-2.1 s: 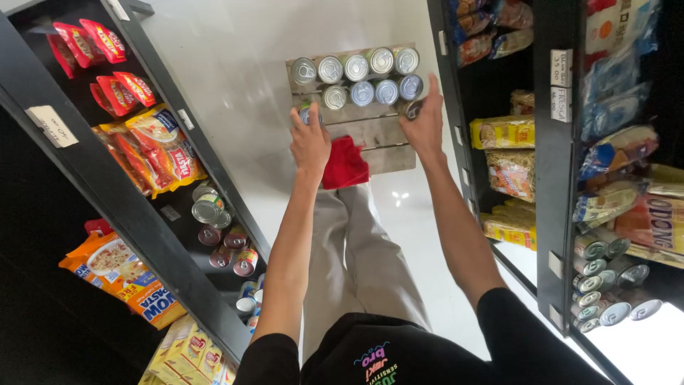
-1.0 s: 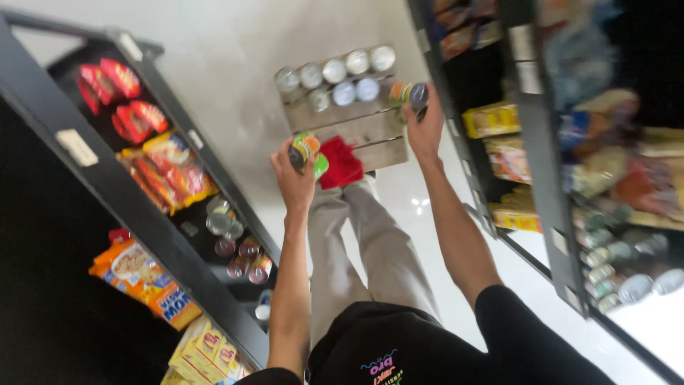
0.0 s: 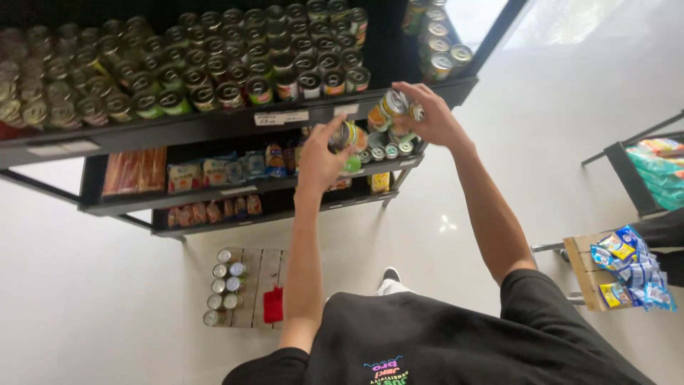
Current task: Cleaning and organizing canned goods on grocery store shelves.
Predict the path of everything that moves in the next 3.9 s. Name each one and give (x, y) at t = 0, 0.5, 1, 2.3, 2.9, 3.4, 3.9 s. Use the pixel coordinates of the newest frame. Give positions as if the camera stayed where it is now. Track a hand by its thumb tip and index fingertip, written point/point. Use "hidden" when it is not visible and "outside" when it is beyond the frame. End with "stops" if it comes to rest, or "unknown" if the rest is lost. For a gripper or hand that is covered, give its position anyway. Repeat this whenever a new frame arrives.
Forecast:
green and orange juice can: (346, 137) (412, 51) (428, 43) (416, 60) (422, 54) (448, 36) (406, 19)
green and orange juice can: (348, 161) (406, 85) (416, 74) (406, 89) (410, 83) (430, 70) (403, 87)
green and orange juice can: (407, 120) (460, 41) hidden hidden hidden (501, 30) (501, 30)
green and orange juice can: (387, 110) (427, 37) (415, 46) (413, 52) (422, 54) stops
left hand: (355, 148)/(346, 114) (424, 65)/(413, 25) (433, 59)/(428, 25) (418, 79)/(413, 42) (426, 73)/(419, 34) (437, 60)/(430, 31) (411, 73)/(396, 77)
right hand: (392, 124)/(393, 87) (434, 49)/(424, 9) (417, 64)/(400, 37) (416, 62)/(406, 38) (440, 67)/(429, 21) (451, 58)/(442, 8) (403, 38)/outside

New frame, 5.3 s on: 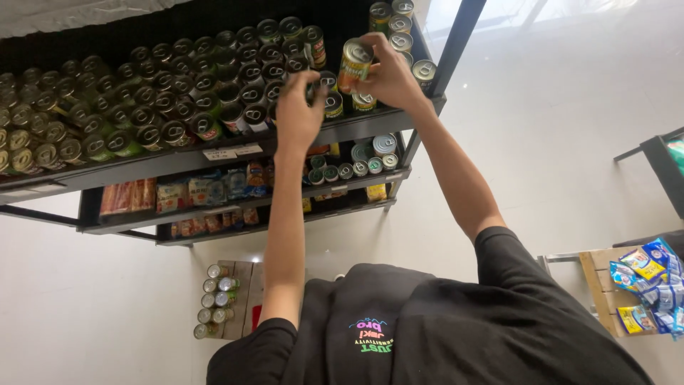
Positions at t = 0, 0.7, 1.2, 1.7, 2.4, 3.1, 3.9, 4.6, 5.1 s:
green and orange juice can: (354, 64) (333, 51) (335, 66) (332, 69) (336, 68) (337, 66) (335, 64) stops
green and orange juice can: (318, 90) (333, 85) stops
left hand: (326, 90)/(319, 77) (328, 120)/(323, 94) (329, 115)/(322, 93) (335, 109)/(330, 87) (332, 95)/(326, 87) (324, 84)/(321, 75) (329, 79)/(326, 66) (326, 78)/(324, 66) (328, 77)/(323, 61)
right hand: (351, 86)/(361, 41) (337, 71)/(333, 32) (354, 78)/(327, 54) (353, 72)/(330, 45) (357, 98)/(341, 82) (348, 70)/(345, 47) (353, 72)/(345, 53) (354, 71)/(346, 51) (355, 77)/(348, 51)

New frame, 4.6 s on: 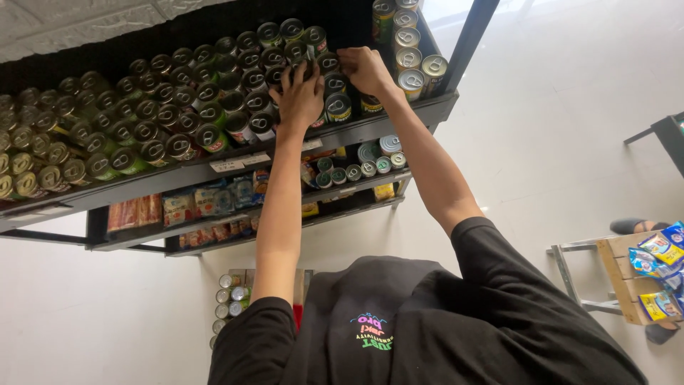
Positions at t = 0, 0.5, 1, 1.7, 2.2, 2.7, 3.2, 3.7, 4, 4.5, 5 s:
green and orange juice can: (330, 64) (329, 62) (329, 63) (323, 62) (303, 113) stops
green and orange juice can: (237, 308) (237, 308) (237, 308) (237, 308) (237, 308) (237, 308) (237, 308) (237, 308) (237, 308) (265, 331) (271, 336)
green and orange juice can: (240, 293) (240, 293) (240, 293) (240, 293) (240, 293) (240, 293) (240, 293) (240, 293) (240, 293) (271, 318) (278, 321)
left hand: (321, 81)/(319, 69) (323, 80)/(317, 64) (323, 82)/(320, 68) (317, 79)/(313, 64) (319, 120)/(311, 102) (272, 249)/(254, 237) outside outside (259, 370)/(250, 367) (268, 336)/(259, 329) (278, 336)/(262, 335)
right hand: (349, 71)/(340, 52) (350, 77)/(342, 52) (349, 81)/(341, 51) (348, 77)/(339, 68) (399, 117)/(384, 100) (296, 246)/(281, 230) outside/(264, 384) (256, 374)/(245, 363) (268, 346)/(261, 333) (274, 328)/(261, 313) (285, 329)/(266, 318)

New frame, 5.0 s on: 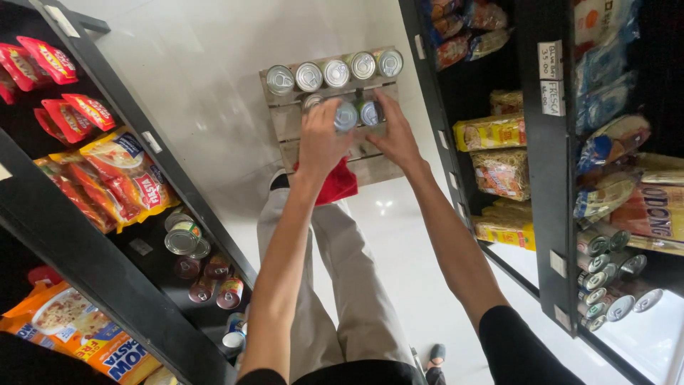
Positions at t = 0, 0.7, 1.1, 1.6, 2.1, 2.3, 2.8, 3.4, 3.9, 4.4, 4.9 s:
green and orange juice can: (344, 117) (330, 156) (330, 159) (363, 194) outside outside outside outside outside outside outside
green and orange juice can: (371, 112) (371, 109) (377, 112) (441, 196) outside outside outside outside outside outside outside
green and orange juice can: (390, 63) (392, 76) (389, 88) (481, 189) outside outside outside outside hidden hidden hidden
left hand: (350, 131)/(341, 101) (335, 169)/(335, 139) (332, 172)/(336, 141) (374, 198)/(361, 162) outside outside outside outside unknown
right hand: (366, 137)/(373, 91) (363, 107)/(395, 58) (381, 95)/(402, 62) (444, 182)/(477, 143) outside outside outside outside outside outside outside

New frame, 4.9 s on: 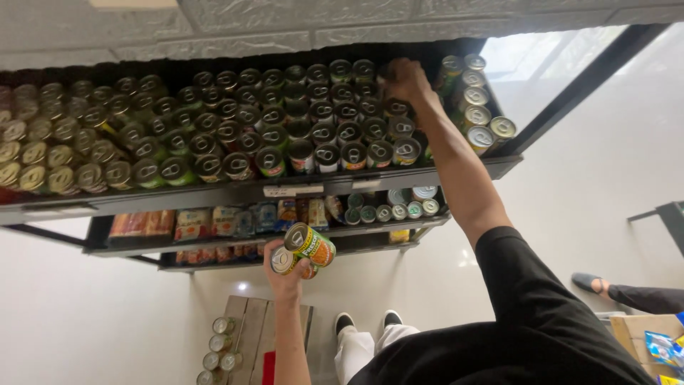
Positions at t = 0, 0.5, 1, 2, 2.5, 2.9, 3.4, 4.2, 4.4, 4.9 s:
green and orange juice can: (447, 155) (447, 155) (447, 155) (447, 155) (447, 155) (447, 155) (447, 155) (480, 139) (490, 121) (478, 121)
green and orange juice can: (290, 262) (279, 269) (290, 258) (342, 212) (470, 147) (516, 129) (502, 143) (487, 155) (500, 167) (496, 153)
green and orange juice can: (389, 81) (430, 107) (420, 96) (387, 83) (387, 83) (387, 83) (387, 83) (387, 83) hidden hidden
green and orange juice can: (310, 244) (298, 248) (311, 242) (375, 199) (575, 146) (547, 142) (525, 162) stops
left hand: (307, 262)/(284, 244) (293, 268)/(271, 251) (306, 262)/(283, 240) (366, 208)/(343, 190) (501, 153)/(469, 117) (541, 136)/(526, 109) (527, 148)/(511, 122) (505, 156)/(482, 130) (522, 178)/(506, 147) (510, 169)/(506, 135)
right hand: (380, 81)/(392, 75) (423, 99)/(437, 76) (433, 107)/(427, 88) (410, 142)/(401, 108) (517, 158)/(550, 103) (504, 152)/(532, 103) (494, 172)/(514, 130) (516, 164)/(524, 130) (514, 149)/(528, 109) (496, 133)/(498, 112)

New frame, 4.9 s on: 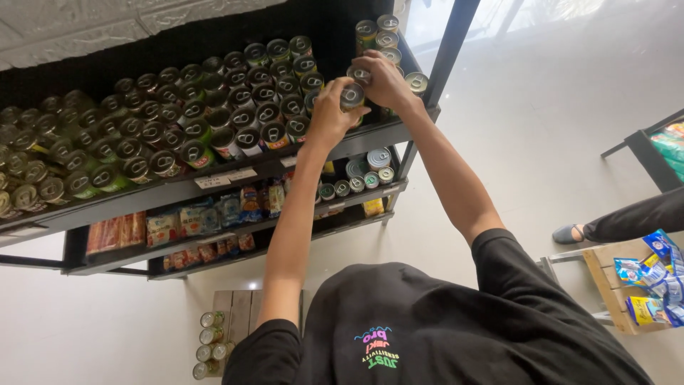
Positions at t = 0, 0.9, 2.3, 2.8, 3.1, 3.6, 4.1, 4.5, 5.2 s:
green-labelled can with silver lid: (222, 351) (222, 351) (222, 351) (222, 351) (222, 351) (222, 351) (268, 382) outside (276, 372)
green-labelled can with silver lid: (211, 320) (211, 320) (211, 320) (211, 320) (211, 320) (211, 320) (260, 337) (245, 324) (213, 349)
green and orange juice can: (208, 336) (208, 336) (208, 336) (208, 336) (208, 336) (208, 336) (208, 336) (251, 331) (270, 339)
left hand: (368, 113)/(355, 82) (349, 125)/(341, 109) outside outside outside outside outside outside (250, 382)/(233, 381)
right hand: (358, 84)/(353, 63) (352, 115)/(345, 88) (320, 296)/(318, 295) (287, 380)/(282, 382) outside (244, 352)/(227, 342) (245, 358)/(232, 348) (233, 361)/(209, 351) (230, 363)/(228, 342)

